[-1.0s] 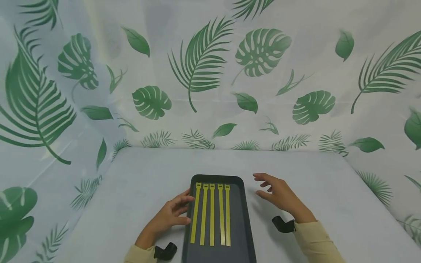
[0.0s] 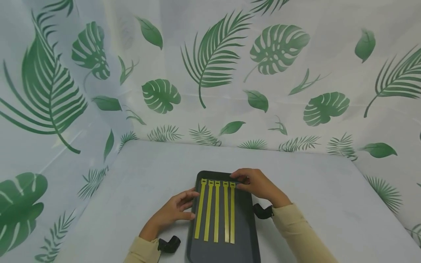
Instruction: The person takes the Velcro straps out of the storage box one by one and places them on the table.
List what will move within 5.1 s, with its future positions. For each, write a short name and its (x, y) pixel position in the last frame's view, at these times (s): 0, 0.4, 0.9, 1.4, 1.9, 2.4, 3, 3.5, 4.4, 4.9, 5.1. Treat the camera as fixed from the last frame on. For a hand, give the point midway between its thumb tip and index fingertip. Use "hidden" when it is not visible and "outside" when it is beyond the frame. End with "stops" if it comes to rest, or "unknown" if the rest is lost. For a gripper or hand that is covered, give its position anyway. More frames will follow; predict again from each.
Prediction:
yellow Velcro strap: (201, 208) (201, 208) (201, 208) (201, 208) (200, 209) (199, 207) (201, 199) (206, 188) (213, 187) (223, 186) (228, 187)
right hand: (241, 181) (230, 182) (218, 186) (210, 193) (208, 197) (207, 197) (211, 192) (211, 188) (218, 186) (228, 184) (234, 182)

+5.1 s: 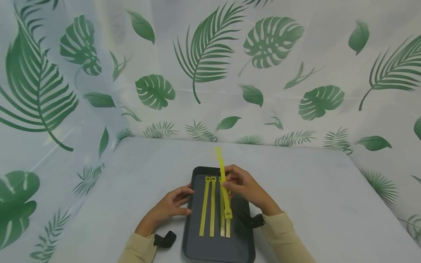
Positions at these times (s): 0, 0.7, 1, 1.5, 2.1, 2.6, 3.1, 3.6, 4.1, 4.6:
yellow Velcro strap: (224, 183) (245, 186) (253, 189) (261, 195) (263, 203) (263, 208) stops
right hand: (230, 178) (251, 181) (259, 183) (266, 191) (269, 200) (270, 204) (271, 201) (264, 195) (256, 192) (249, 189)

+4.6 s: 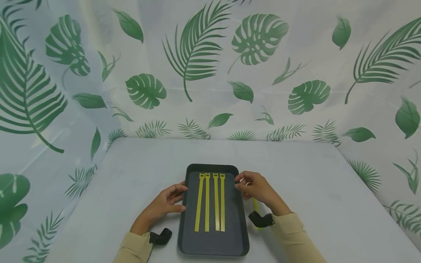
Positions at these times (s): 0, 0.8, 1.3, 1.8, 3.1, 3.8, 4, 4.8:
yellow Velcro strap: (199, 202) (199, 202) (199, 202) (199, 202) (198, 202) (198, 201) (197, 198) (198, 180)
right hand: (241, 184) (226, 184) (218, 186) (211, 186) (205, 188) (204, 188) (203, 188) (202, 180)

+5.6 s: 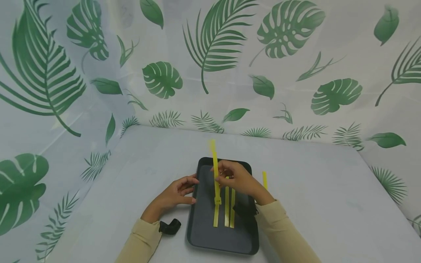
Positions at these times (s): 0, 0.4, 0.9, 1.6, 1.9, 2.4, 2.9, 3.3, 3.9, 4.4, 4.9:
yellow Velcro strap: (216, 173) (225, 174) (239, 177) (257, 182) (265, 184) (273, 190) (281, 194) (284, 199) (285, 204) (286, 204) (272, 190)
right hand: (222, 177) (229, 173) (242, 171) (260, 175) (267, 177) (274, 180) (280, 187) (282, 191) (283, 196) (285, 197) (280, 191)

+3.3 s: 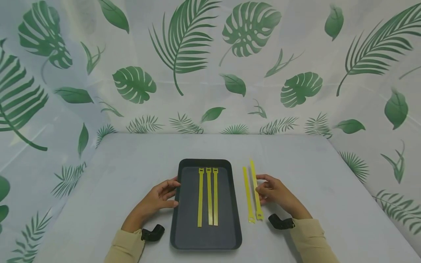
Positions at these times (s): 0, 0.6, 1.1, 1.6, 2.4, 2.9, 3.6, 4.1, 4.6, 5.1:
yellow Velcro strap: (256, 190) (256, 193) (256, 193) (226, 181) stops
right hand: (260, 183) (262, 188) (264, 189) (258, 183) (243, 179) (233, 176) (219, 178) (211, 179) (207, 182) (205, 186)

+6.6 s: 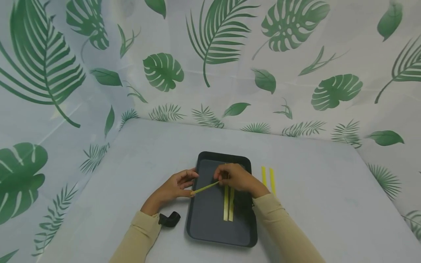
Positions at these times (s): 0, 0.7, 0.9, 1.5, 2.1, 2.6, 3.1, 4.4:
yellow Velcro strap: (218, 183) (221, 174) (223, 174) (230, 175) (241, 179) (249, 181) (256, 184) (277, 193)
right hand: (225, 181) (228, 176) (231, 175) (235, 175) (247, 174) (255, 177) (263, 178) (283, 187)

